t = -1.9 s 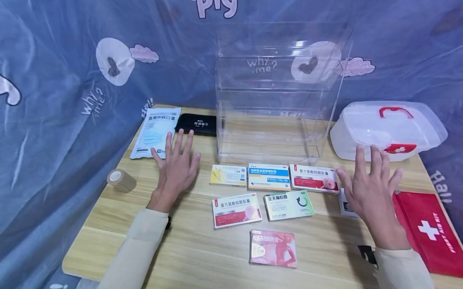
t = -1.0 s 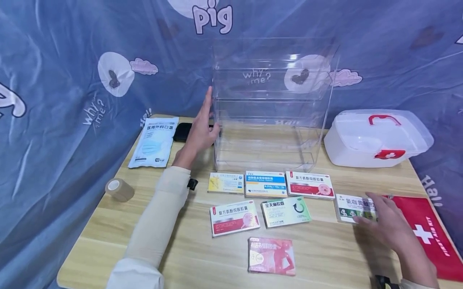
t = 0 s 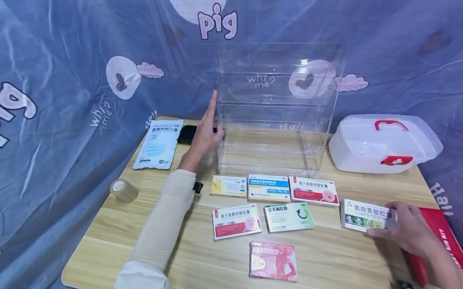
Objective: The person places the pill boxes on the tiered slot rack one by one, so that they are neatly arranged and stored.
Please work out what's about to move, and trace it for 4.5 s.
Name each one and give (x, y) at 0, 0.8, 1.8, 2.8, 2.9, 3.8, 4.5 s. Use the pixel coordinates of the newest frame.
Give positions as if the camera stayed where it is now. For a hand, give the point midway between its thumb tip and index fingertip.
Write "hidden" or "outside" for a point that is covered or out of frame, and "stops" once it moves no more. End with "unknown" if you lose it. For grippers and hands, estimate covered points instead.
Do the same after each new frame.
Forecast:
white pill box with green picture strip: (369, 218) (346, 121) (271, 55) (246, 55) stops
red and white pill box: (314, 191) (314, 191) (314, 191) (314, 191) (314, 191) (319, 197) (328, 164)
right hand: (388, 223) (384, 120) (305, 46) (311, 94) (320, 120) (340, 195) (360, 163)

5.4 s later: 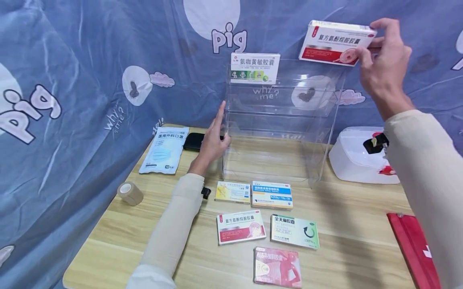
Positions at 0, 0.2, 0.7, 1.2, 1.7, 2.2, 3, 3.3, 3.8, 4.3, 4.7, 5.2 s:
red and white pill box: (337, 43) (324, 49) (308, 67) stops
white and green pill box with dark ring logo: (294, 231) (294, 231) (294, 231) (294, 231) (294, 231) (296, 229) (306, 214) (319, 180) (305, 91) (285, 98) (258, 98) (251, 98)
right hand: (371, 32) (357, 34) (340, 54) (336, 61) (334, 144) (315, 226) (332, 214) (348, 179) (336, 88) (313, 90) (283, 91) (278, 97)

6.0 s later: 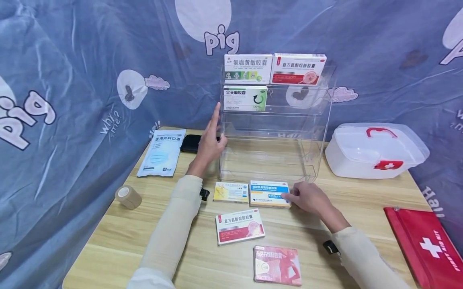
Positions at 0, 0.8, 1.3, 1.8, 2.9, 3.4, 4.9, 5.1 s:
blue and white pill box with orange stripe: (270, 194) (291, 203) (303, 126) (299, 86) (291, 98) stops
pink-red pill box with human figure: (277, 265) (277, 265) (277, 265) (277, 265) (277, 265) (277, 265) (291, 133) (283, 118)
right hand: (294, 199) (312, 196) (330, 122) (328, 73) (308, 114) (290, 231) (314, 131) (306, 115)

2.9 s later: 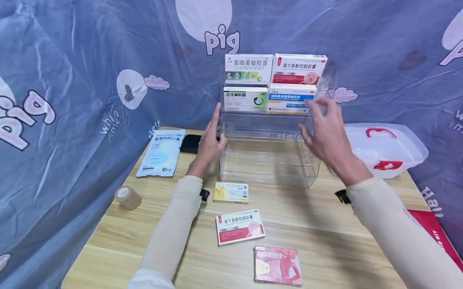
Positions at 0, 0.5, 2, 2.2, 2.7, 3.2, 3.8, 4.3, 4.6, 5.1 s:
pink-red pill box with human figure: (278, 266) (278, 266) (291, 134) (283, 118) (262, 124) (241, 124) stops
red and white pill box: (240, 227) (240, 227) (240, 227) (240, 227) (240, 227) (240, 227) (240, 230) (275, 222) (287, 199) (302, 129)
right hand: (309, 114) (290, 231) (315, 131) (306, 116) (281, 117) (261, 121) (256, 228) (290, 222) (310, 198) (330, 130)

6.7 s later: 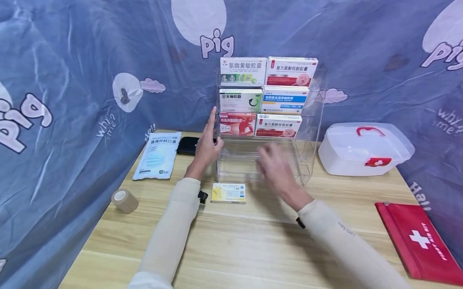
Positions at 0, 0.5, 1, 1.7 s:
small yellow and white pill box: (229, 193) (230, 193) (253, 199) hidden
right hand: (262, 155) (248, 192) (268, 201) unknown

